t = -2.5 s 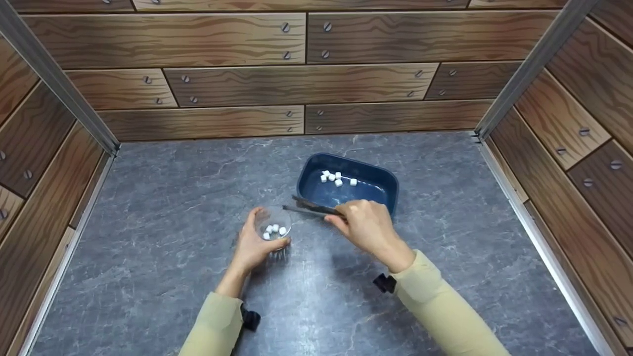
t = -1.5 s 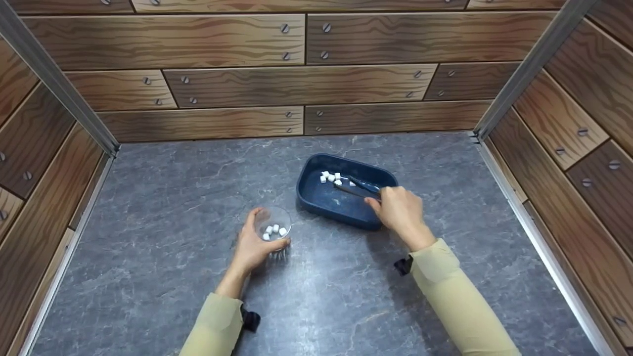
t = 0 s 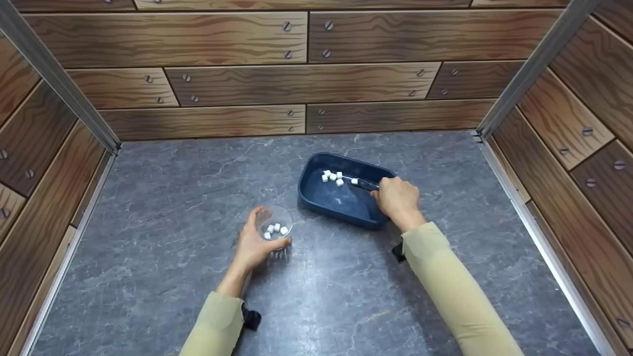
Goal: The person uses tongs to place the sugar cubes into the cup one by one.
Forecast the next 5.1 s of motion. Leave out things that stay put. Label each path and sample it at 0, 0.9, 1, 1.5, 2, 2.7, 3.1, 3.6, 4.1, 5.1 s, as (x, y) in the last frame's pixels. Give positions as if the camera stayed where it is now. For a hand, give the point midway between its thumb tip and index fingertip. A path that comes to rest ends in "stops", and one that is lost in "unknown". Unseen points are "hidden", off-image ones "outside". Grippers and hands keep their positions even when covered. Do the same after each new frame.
metal tongs: (370, 186) (368, 185) (368, 185) (368, 185) (369, 186) (371, 194) (374, 191) (368, 190) (353, 195) (310, 214)
white sugar cube: (354, 181) (354, 181) (354, 181) (354, 181) (354, 180) (356, 187) (358, 184) (349, 180) (329, 182) (276, 235)
right hand: (385, 199) (382, 198) (383, 198) (382, 198) (384, 199) (388, 205) (392, 207) (385, 207) (370, 210) (333, 230)

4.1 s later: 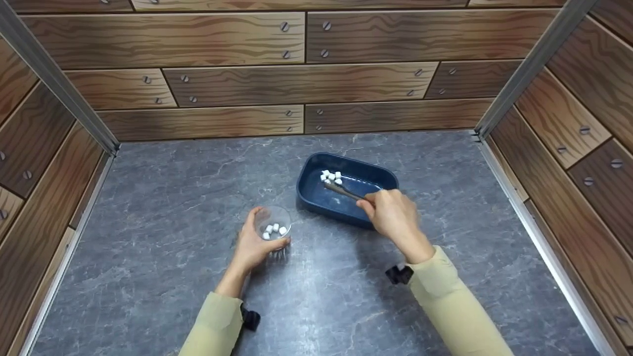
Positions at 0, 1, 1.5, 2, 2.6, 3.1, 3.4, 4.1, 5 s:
metal tongs: (351, 195) (308, 213) (327, 210) (346, 200) (357, 192) (357, 189) (356, 186) (352, 185) (351, 183)
white sugar cube: (327, 182) (275, 235) (275, 235) hidden hidden hidden hidden hidden hidden
right hand: (368, 210) (332, 230) (348, 224) (363, 212) (375, 208) (375, 202) (373, 199) (371, 197) (369, 193)

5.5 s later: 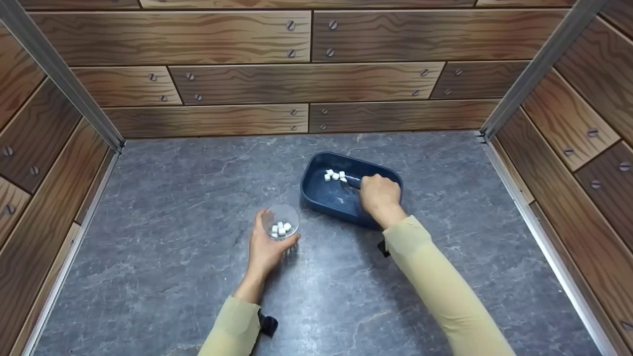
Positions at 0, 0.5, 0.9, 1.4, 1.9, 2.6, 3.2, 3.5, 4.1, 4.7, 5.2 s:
metal tongs: (355, 183) (355, 184) (356, 184) (358, 185) (359, 186) (356, 190) (340, 197) (330, 209) (319, 209) (343, 195) (353, 190)
white sugar cube: (343, 179) (343, 179) (344, 179) (344, 179) (342, 178) (334, 176) (314, 185) (302, 197) hidden hidden hidden
right hand: (374, 192) (374, 193) (374, 194) (376, 197) (377, 201) (376, 206) (364, 215) (358, 225) (345, 225) (362, 208) (372, 206)

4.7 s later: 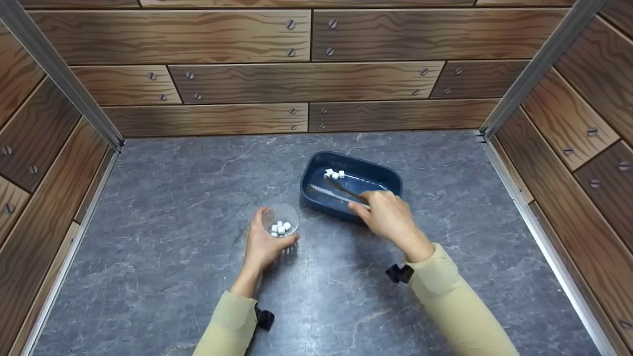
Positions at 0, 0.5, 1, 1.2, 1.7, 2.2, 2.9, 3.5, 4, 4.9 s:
metal tongs: (342, 194) (353, 189) (351, 185) (349, 183) (345, 181) (344, 181) (341, 180) (341, 181) (342, 178) (344, 175)
right hand: (362, 207) (372, 205) (370, 201) (368, 199) (365, 195) (362, 193) (359, 191) (361, 191) stops

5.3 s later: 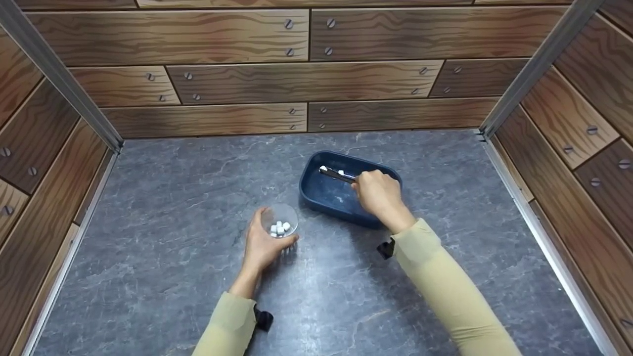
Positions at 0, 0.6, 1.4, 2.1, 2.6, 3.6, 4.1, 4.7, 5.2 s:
metal tongs: (342, 176) (343, 181) (333, 193) (319, 211) (315, 210) (342, 195) (352, 183) (359, 175) (357, 176)
white sugar cube: (322, 168) (322, 171) (308, 181) (292, 203) (288, 229) hidden hidden hidden hidden
right hand: (363, 192) (365, 198) (357, 210) (346, 227) (341, 226) (364, 213) (371, 200) (376, 190) (375, 189)

